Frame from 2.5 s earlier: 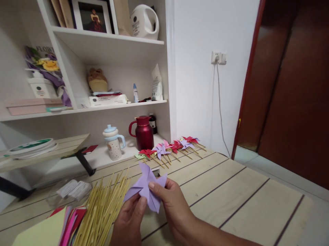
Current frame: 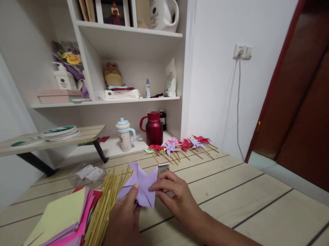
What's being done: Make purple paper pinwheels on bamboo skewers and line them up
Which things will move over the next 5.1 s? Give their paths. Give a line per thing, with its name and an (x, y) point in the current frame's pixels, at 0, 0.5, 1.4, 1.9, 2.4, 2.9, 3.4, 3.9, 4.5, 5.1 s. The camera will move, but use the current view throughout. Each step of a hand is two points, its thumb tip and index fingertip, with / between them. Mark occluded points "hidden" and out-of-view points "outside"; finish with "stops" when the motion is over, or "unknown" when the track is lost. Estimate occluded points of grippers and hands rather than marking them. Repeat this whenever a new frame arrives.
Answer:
purple paper pinwheel: (140, 184) (144, 184) (150, 182) (150, 182) (150, 183) (151, 183) (152, 182) (154, 184) stops
left hand: (142, 200)/(145, 186) (146, 193)/(148, 188) (150, 198)/(152, 188) (156, 198)/(152, 189) (151, 200)/(155, 189) unknown
right hand: (156, 191)/(148, 191) (151, 194)/(150, 196) (155, 186)/(163, 197) (158, 185)/(163, 195) (156, 187)/(162, 197) (171, 166)/(165, 164) (157, 186)/(157, 170) (155, 196)/(158, 189) (156, 190)/(160, 191) (158, 187)/(164, 191)

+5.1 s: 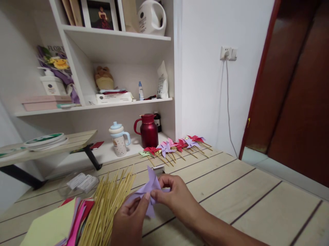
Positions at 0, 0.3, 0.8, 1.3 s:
purple paper pinwheel: (150, 191) (153, 181) (151, 187) (150, 189)
left hand: (152, 192)/(149, 193) (150, 189)/(144, 184) (156, 193)/(152, 192) (154, 194)/(150, 196)
right hand: (151, 192)/(157, 196) (156, 184)/(163, 187) (154, 191)/(161, 192) (153, 195)/(158, 194)

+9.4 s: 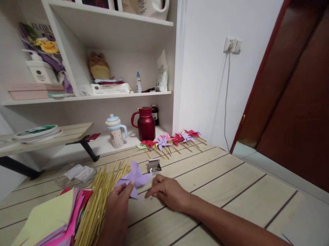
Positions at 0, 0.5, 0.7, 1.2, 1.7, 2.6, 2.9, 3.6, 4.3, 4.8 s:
right hand: (153, 195)/(146, 198) (157, 201)/(150, 201) (157, 202)/(152, 202) (154, 207)/(150, 202) (153, 210)/(149, 203) (153, 207)/(147, 203) (155, 208)/(148, 201) (159, 197)/(150, 200) stops

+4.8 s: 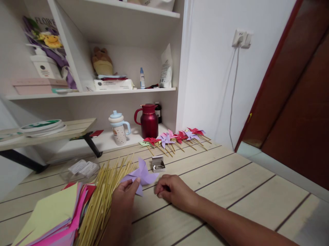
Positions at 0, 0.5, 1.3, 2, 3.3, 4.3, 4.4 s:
purple paper pinwheel: (141, 176) (141, 176) (143, 176) (142, 174) (152, 177) stops
small metal thumbtack: hidden hidden hidden (147, 181) (154, 182) stops
left hand: (140, 177)/(137, 180) (140, 177)/(138, 180) (142, 178)/(139, 181) (143, 178)/(140, 181) (151, 183)/(148, 182) (149, 181)/(148, 183) (149, 181)/(148, 184)
right hand: (162, 195)/(156, 197) (163, 195)/(157, 199) (157, 184)/(158, 188) (148, 182)/(149, 181) (155, 183)/(154, 185) (154, 183)/(154, 186) (153, 184)/(154, 188)

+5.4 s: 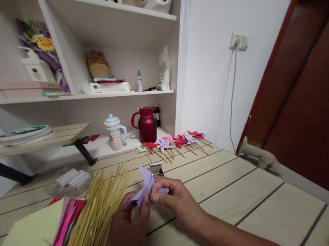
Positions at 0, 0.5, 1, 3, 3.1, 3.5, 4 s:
small metal thumbtack: (151, 200) (151, 199) (151, 198) (149, 193) (149, 192) (149, 195) (149, 195)
right hand: (151, 201)/(153, 199) (151, 199)/(152, 199) (154, 198)/(153, 198) (152, 192)/(154, 194) stops

